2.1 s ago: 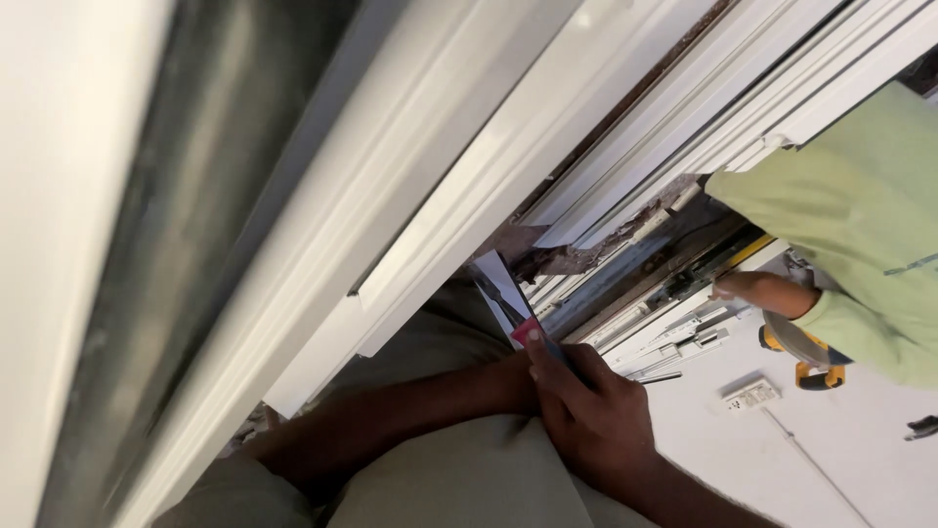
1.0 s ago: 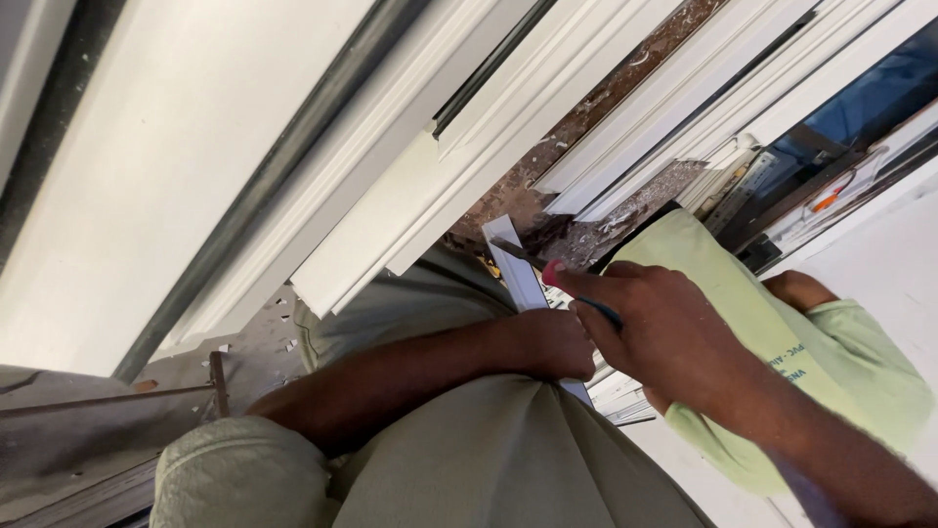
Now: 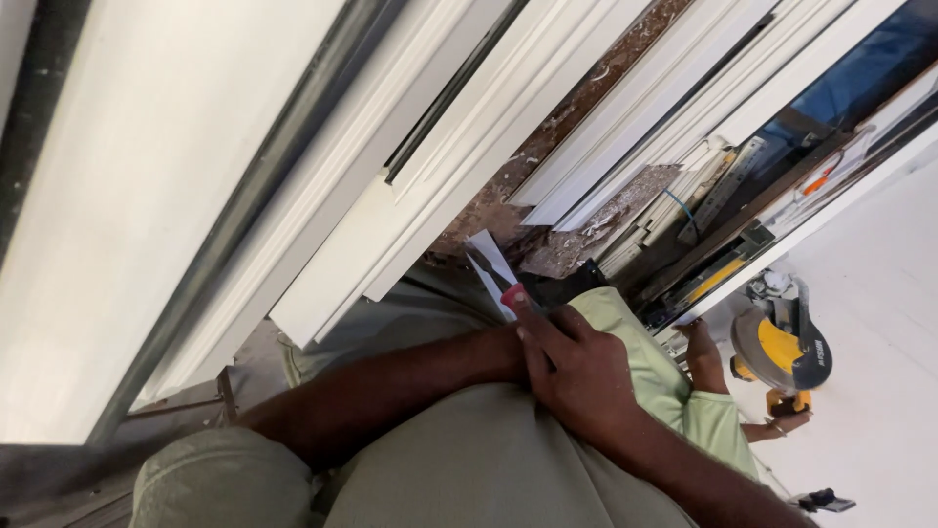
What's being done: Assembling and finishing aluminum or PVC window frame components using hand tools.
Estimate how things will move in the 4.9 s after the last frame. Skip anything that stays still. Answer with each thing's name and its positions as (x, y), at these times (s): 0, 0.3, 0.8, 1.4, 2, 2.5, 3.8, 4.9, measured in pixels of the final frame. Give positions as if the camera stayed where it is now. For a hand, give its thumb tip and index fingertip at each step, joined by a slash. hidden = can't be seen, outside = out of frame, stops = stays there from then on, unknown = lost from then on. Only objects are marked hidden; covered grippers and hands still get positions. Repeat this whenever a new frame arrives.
chisel with red and teal handle: (514, 298) (530, 270) (516, 295) (521, 298) (524, 297) (516, 304) (528, 297) (524, 299)
white PVC strip with black gasket: (550, 374) (563, 383) (560, 383) (564, 384) (572, 389) (567, 375) (562, 384) (555, 393)
left hand: (571, 354)/(584, 342) (556, 369)/(559, 366) (541, 366)/(547, 367) (540, 369)/(552, 366) (563, 370)/(578, 364) (565, 353)/(583, 337) (541, 371)/(563, 372) (533, 373)/(544, 368)
right hand: (525, 330)/(516, 292) (548, 314)/(540, 278) (542, 330)/(519, 291) (543, 332)/(523, 298) (545, 335)/(528, 302) (524, 337)/(520, 307) (548, 326)/(524, 295) (539, 330)/(526, 295)

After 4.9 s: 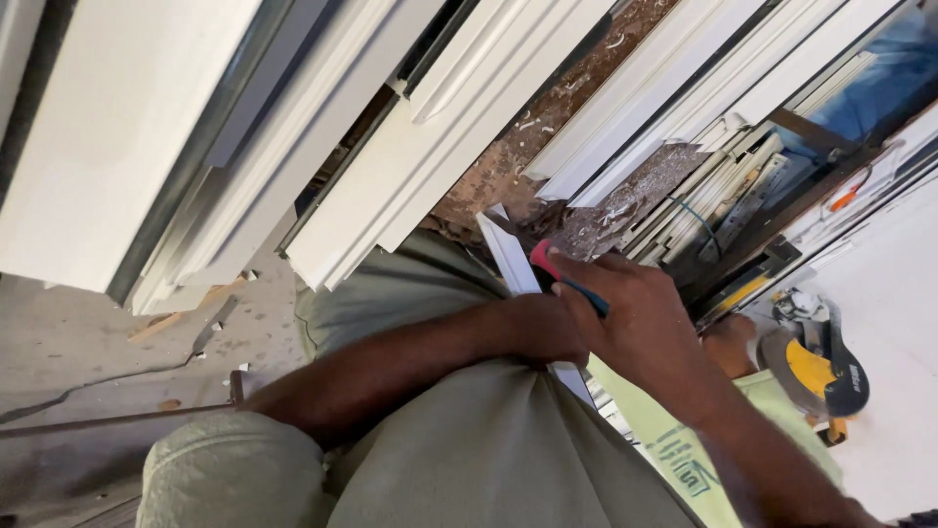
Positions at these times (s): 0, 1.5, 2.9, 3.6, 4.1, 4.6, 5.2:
chisel with red and teal handle: (545, 257) (538, 286) (493, 407) outside outside outside outside
white PVC strip with black gasket: (572, 381) (576, 371) (513, 524) outside outside outside outside
left hand: (550, 359)/(561, 356) (562, 340)/(578, 333) outside outside outside outside outside
right hand: (559, 288)/(548, 253) (542, 317)/(543, 283) (509, 434)/(485, 388) outside/(355, 515) outside outside outside

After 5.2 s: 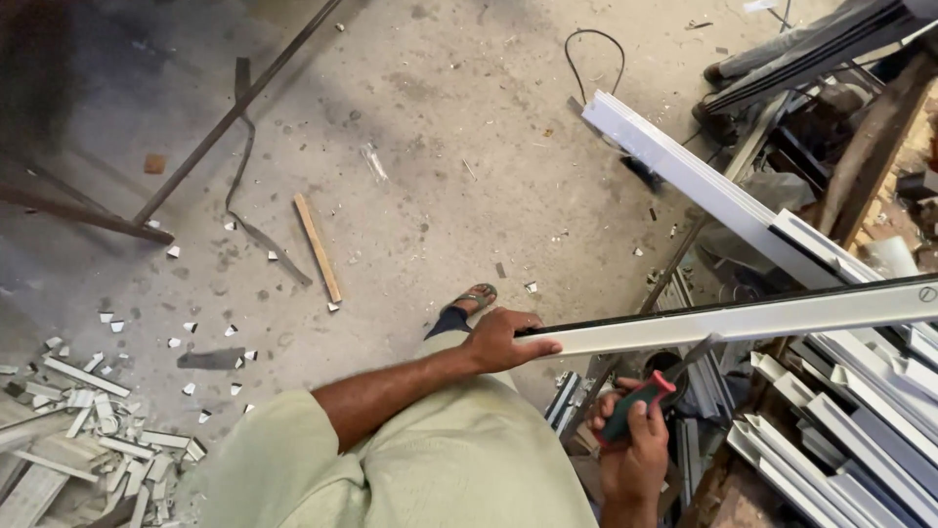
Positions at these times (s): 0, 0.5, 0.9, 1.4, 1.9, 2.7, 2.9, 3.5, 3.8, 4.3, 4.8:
chisel with red and teal handle: (660, 386) (689, 450) outside outside outside outside outside outside outside outside outside
white PVC strip with black gasket: (733, 321) (800, 369) (857, 413) outside outside hidden hidden hidden hidden hidden hidden
left hand: (556, 352)/(536, 344) (570, 421)/(585, 373) (714, 425)/(745, 393) outside (936, 475)/outside outside outside outside outside outside outside
right hand: (643, 400)/(627, 384) (670, 459)/(657, 439) outside outside outside outside outside outside outside outside outside

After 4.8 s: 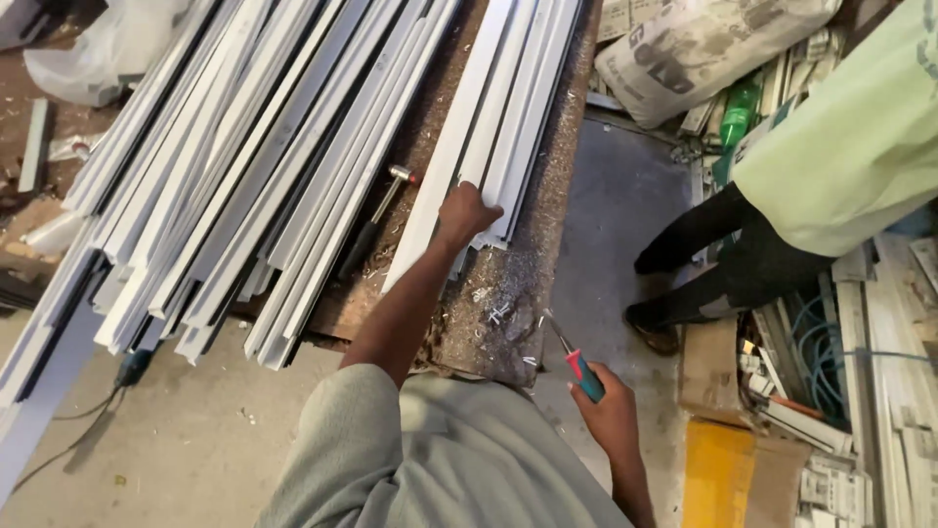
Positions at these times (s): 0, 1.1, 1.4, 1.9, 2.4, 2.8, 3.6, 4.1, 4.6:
chisel with red and teal handle: (576, 364) (466, 319) (410, 341) (421, 382) (447, 447) (477, 500) (518, 513) (515, 526) (545, 510)
white PVC strip with black gasket and circled marks: (501, 88) (350, 107) (278, 140) (180, 151) (322, 357) (346, 506) outside (413, 486) (450, 521)
left hand: (499, 211)/(475, 206) (289, 324)/(293, 285) (238, 327)/(252, 281) (202, 288)/(231, 259) (335, 448)/(364, 426) (150, 485)/(162, 422) (43, 495)/(63, 491) outside (333, 506)/(364, 472)
right hand: (571, 383)/(587, 363) (444, 332)/(454, 331) (388, 354)/(400, 349) (395, 387)/(404, 389) (419, 454)/(438, 422) (451, 513)/(461, 492) (494, 519)/(512, 496) (496, 512)/(522, 483) (523, 521)/(539, 495)

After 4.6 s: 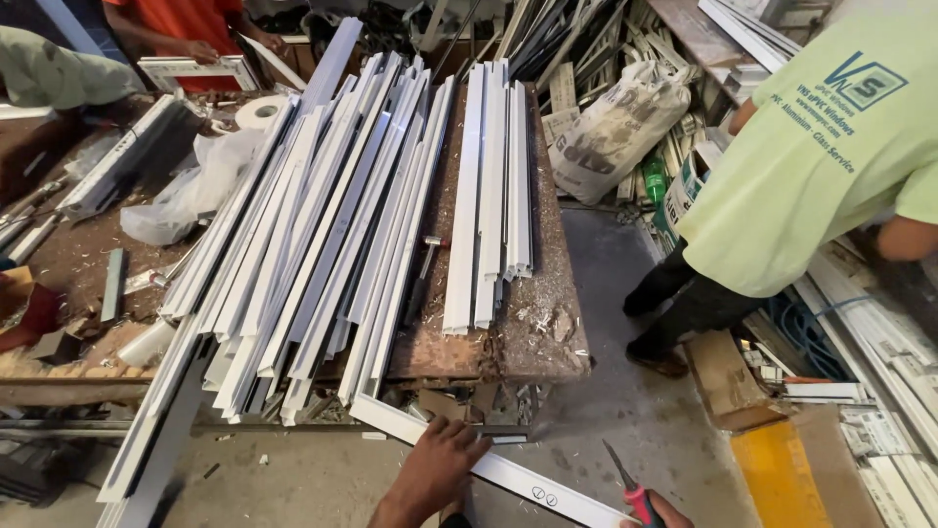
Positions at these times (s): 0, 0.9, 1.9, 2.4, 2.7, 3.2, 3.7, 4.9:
chisel with red and teal handle: (639, 500) (604, 483) (451, 323) (447, 326) (447, 331) (441, 328) (449, 336) (450, 339)
white PVC strip with black gasket and circled marks: (564, 503) outside (530, 406) (542, 428) (549, 429) (561, 429) (607, 509) (549, 430)
left hand: (469, 480)/(488, 441) (538, 489)/(543, 484) (493, 403)/(504, 400) (508, 413)/(522, 413) (517, 416)/(528, 415) (534, 421)/(549, 413) (593, 464)/(608, 456) (540, 409)/(558, 400)
right hand: (623, 517)/(628, 489) (589, 503)/(597, 484) (461, 337)/(449, 318) (455, 336)/(447, 324) (452, 339)/(447, 329) (444, 333)/(442, 328) (450, 343)/(449, 335) (452, 348)/(450, 337)

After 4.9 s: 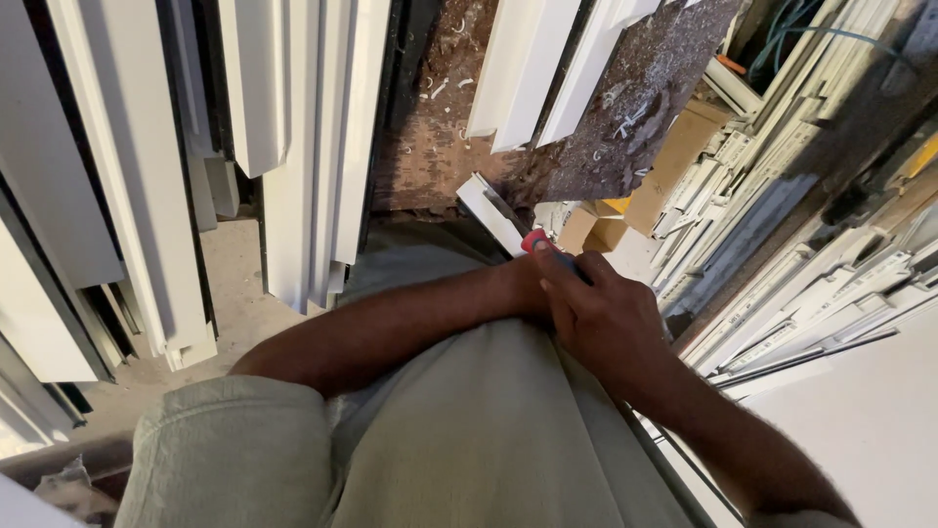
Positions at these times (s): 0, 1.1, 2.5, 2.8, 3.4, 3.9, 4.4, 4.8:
chisel with red and teal handle: (536, 243) (536, 238) (524, 238) (520, 234) (535, 273) (524, 258) (526, 258) (534, 261)
white PVC strip with black gasket and circled marks: (616, 367) (628, 375) (654, 360) (663, 363) (663, 403) (653, 380) (684, 384) (687, 389)
left hand: (598, 304)/(618, 292) (597, 327)/(603, 323) (602, 302)/(606, 304) (605, 312)/(607, 313) (585, 316)/(591, 307) (592, 311)/(609, 295) (610, 314)/(616, 312) (595, 327)/(601, 329)
right hand: (548, 288)/(540, 245) (551, 286)/(542, 238) (541, 281)/(527, 237) (528, 277)/(528, 232) (548, 323)/(561, 278) (536, 306)/(531, 261) (538, 315)/(532, 263) (553, 325)/(536, 265)

